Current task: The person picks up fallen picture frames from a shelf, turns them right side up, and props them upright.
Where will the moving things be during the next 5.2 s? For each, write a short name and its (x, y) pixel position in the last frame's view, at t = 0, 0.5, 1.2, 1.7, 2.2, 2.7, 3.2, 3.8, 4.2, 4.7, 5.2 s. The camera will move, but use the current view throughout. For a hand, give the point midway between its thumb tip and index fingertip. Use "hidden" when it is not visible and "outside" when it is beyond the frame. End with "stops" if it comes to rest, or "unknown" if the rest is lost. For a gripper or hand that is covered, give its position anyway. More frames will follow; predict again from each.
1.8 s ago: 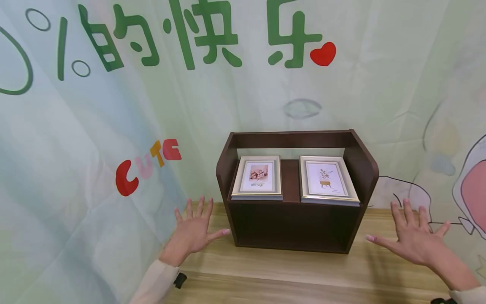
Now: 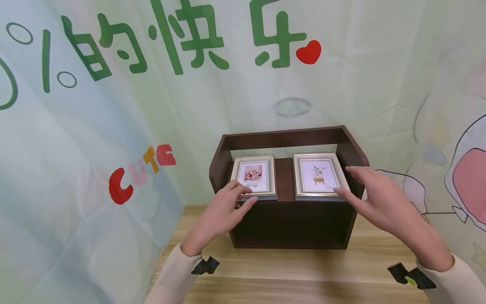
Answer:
larger silver picture frame with potted plant print: (319, 176) (319, 176) (319, 176) (319, 176) (318, 175) (316, 176) (311, 175) (308, 166) (308, 162) stops
left hand: (245, 197) (259, 184) (281, 180) (287, 190) (286, 193) (283, 191) (277, 188) (276, 176) stops
right hand: (331, 180) (317, 166) (308, 163) (310, 162) (306, 167) (311, 160) (310, 157) (322, 150) (323, 141) (327, 141) (326, 144)

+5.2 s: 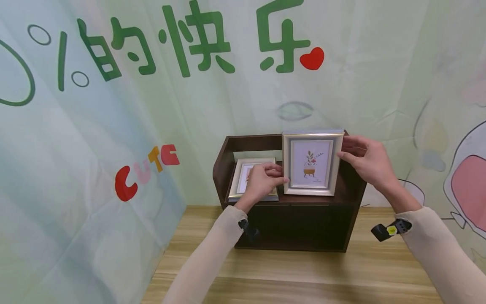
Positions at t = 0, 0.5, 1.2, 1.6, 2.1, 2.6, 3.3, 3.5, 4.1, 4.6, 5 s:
larger silver picture frame with potted plant print: (311, 163) (309, 163) (307, 163) (303, 162) (298, 161) (298, 161) (299, 162) (300, 161) stops
left hand: (277, 175) (276, 169) (278, 161) (283, 156) (285, 156) (270, 137) (289, 145) (292, 147) (295, 146) stops
right hand: (328, 147) (327, 151) (310, 166) (301, 169) (288, 169) (286, 169) (287, 170) (291, 167) (295, 169) (297, 166) (307, 166)

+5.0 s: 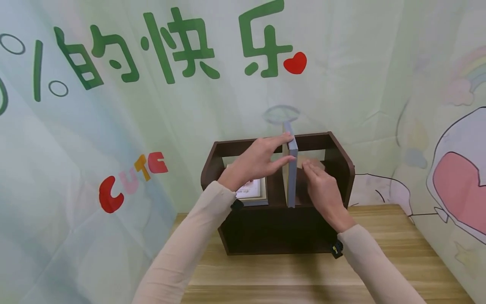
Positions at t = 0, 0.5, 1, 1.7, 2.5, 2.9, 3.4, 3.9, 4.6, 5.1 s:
larger silver picture frame with potted plant print: (290, 165) (301, 166) (309, 166) (312, 168) (311, 166) (309, 165) (310, 165) (309, 165) (306, 165) (305, 164)
left hand: (284, 149) (302, 148) (315, 151) (320, 151) (284, 143) (284, 153) (286, 156) (283, 160) (272, 165) (270, 169)
right hand: (295, 169) (305, 172) (311, 176) (311, 174) (322, 163) (317, 158) (318, 155) (324, 151) (326, 141) (323, 135)

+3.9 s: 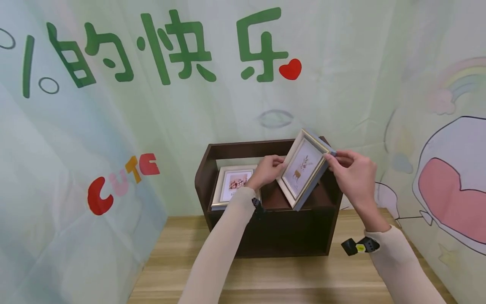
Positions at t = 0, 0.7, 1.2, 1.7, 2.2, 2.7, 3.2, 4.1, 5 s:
left hand: (277, 163) (266, 168) (264, 172) (271, 179) (273, 179) (267, 179) (249, 176) (222, 177) (221, 182)
right hand: (318, 155) (319, 145) (317, 139) (318, 137) (320, 136) (323, 139) (314, 156) (263, 195) (243, 202)

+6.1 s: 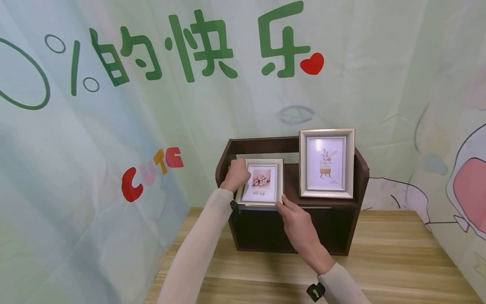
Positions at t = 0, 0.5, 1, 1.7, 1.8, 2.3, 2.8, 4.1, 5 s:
smaller silver picture frame with pink flower print: (260, 182) (260, 173) (257, 166) stops
left hand: (238, 171) (232, 160) (229, 148) (225, 147) (225, 148) (226, 146) (235, 140) (252, 140) (250, 148)
right hand: (268, 206) (266, 203) (269, 188) (268, 180) (268, 180) (266, 186) (253, 193) (245, 195) (258, 173)

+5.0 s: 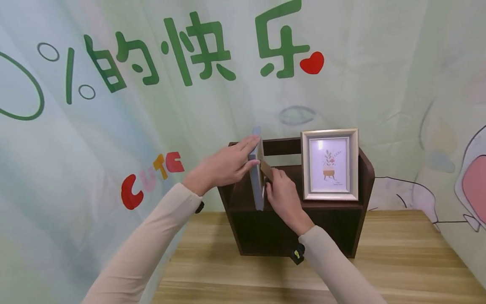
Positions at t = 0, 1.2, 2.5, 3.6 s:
smaller silver picture frame with pink flower print: (257, 169) (268, 170) stops
left hand: (250, 151) (269, 141) (254, 155) (237, 166)
right hand: (259, 176) (270, 175) (272, 163) (278, 145)

